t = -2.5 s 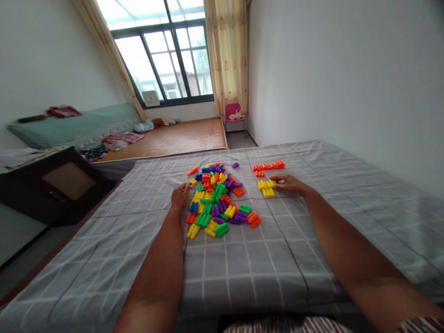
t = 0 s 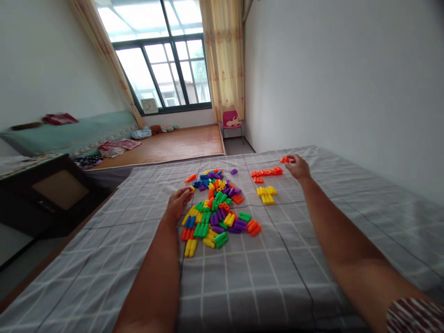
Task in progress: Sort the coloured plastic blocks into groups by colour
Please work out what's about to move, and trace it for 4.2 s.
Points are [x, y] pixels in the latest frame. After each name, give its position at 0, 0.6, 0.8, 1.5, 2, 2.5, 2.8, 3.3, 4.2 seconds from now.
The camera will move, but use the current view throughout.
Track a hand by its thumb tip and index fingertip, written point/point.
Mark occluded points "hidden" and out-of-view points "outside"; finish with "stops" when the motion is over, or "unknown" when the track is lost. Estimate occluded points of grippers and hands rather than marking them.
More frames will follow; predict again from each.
orange plastic block: [285, 160] [273, 170] [275, 173] stops
orange plastic block: hidden hidden [212, 188] [204, 194] [224, 178] [264, 170] [264, 175] stops
left hand: [191, 191]/[191, 189] [191, 192]/[192, 190] [196, 192]/[197, 190] [204, 198]/[202, 196] [193, 191]/[193, 191] [192, 192]/[192, 192] [194, 194]/[194, 192] [194, 194]/[195, 193] [198, 191]/[203, 190]
right hand: [284, 164]/[285, 158] [272, 173]/[269, 169] [269, 172]/[265, 166] [217, 191]/[211, 187] [228, 183]/[224, 174] [263, 172]/[262, 168] [261, 171]/[259, 165] [225, 184]/[228, 188] [233, 189]/[229, 189]

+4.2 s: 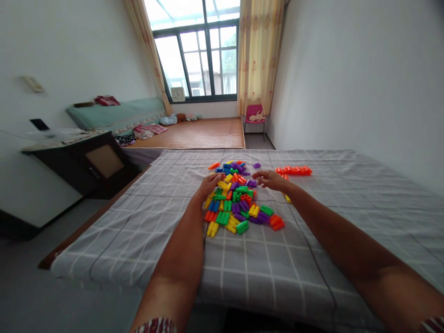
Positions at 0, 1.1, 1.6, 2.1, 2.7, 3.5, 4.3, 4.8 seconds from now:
orange plastic block: [235, 179] [234, 176] [235, 180] [291, 158] [280, 169] stops
left hand: [223, 177]/[226, 177] [233, 177]/[232, 178] [234, 182]/[236, 180] [218, 180]/[220, 182] [218, 183]/[220, 183] [218, 183]/[220, 183] [220, 184]/[222, 186] [225, 177]/[227, 173]
right hand: [256, 181]/[251, 180] [247, 178]/[243, 172] [233, 188]/[232, 176] [285, 162]/[289, 155] [279, 170]/[279, 165] [280, 170]/[277, 166] [241, 185]/[239, 177] [237, 178]/[233, 169]

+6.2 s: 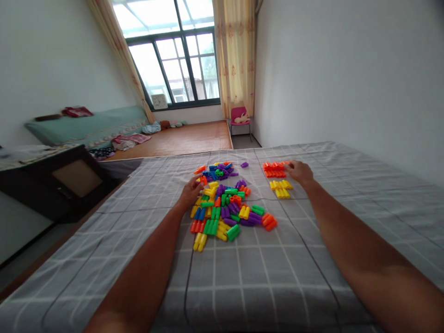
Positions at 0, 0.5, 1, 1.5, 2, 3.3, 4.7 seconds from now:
orange plastic block: [246, 191] [246, 191] [244, 181] [264, 182] [287, 161] [293, 169] hidden
left hand: [205, 184]/[204, 176] [202, 186]/[203, 185] stops
right hand: [283, 166]/[286, 170] [243, 180]/[244, 181] [248, 184]/[247, 180] [267, 186]/[263, 180] [283, 168]/[279, 160] [292, 177]/[290, 170] unknown

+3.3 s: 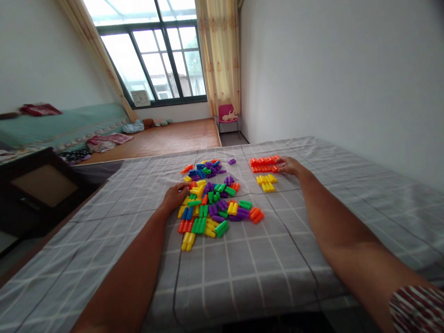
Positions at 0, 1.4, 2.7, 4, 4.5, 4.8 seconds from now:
orange plastic block: [235, 187] [235, 187] [239, 179] [269, 166] [276, 168] [276, 168]

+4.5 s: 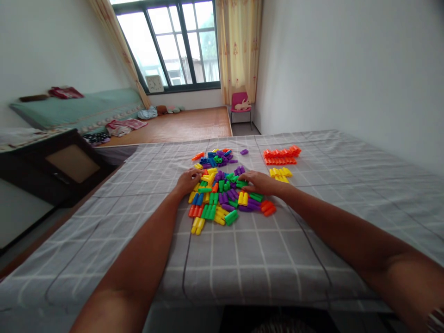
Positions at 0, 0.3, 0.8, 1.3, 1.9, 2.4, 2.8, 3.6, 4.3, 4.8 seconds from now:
green plastic block: [242, 184] [242, 183] [244, 181] [245, 179] [244, 181] [245, 175] [258, 175] [251, 181] stops
green plastic block: hidden hidden hidden [221, 185] [221, 185] [221, 185] [221, 185] [220, 185] [275, 144] [316, 160]
right hand: [244, 190]/[239, 184] [246, 185]/[242, 183] [237, 191]/[234, 188] [250, 178]/[247, 179] [243, 188]/[241, 181] [247, 182]/[241, 173] [259, 183]/[254, 174] [225, 190]/[214, 189] [278, 150]/[279, 145] [321, 160]/[322, 159]

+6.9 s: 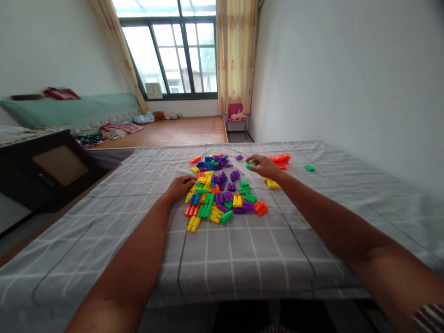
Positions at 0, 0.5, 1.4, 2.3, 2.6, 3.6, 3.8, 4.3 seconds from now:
green plastic block: [250, 165] [316, 163] [314, 166] [317, 166] [317, 166] [317, 166] [317, 166] hidden
green plastic block: [214, 164] [214, 164] [214, 164] [214, 164] [214, 164] [325, 167] [325, 169] [316, 161]
right hand: [250, 166]/[247, 162] [322, 162]/[322, 163] [315, 166]/[317, 165] [245, 156]/[243, 151] [210, 165]/[209, 158] [333, 164]/[331, 165] [331, 165]/[331, 167] [314, 162]/[319, 160]

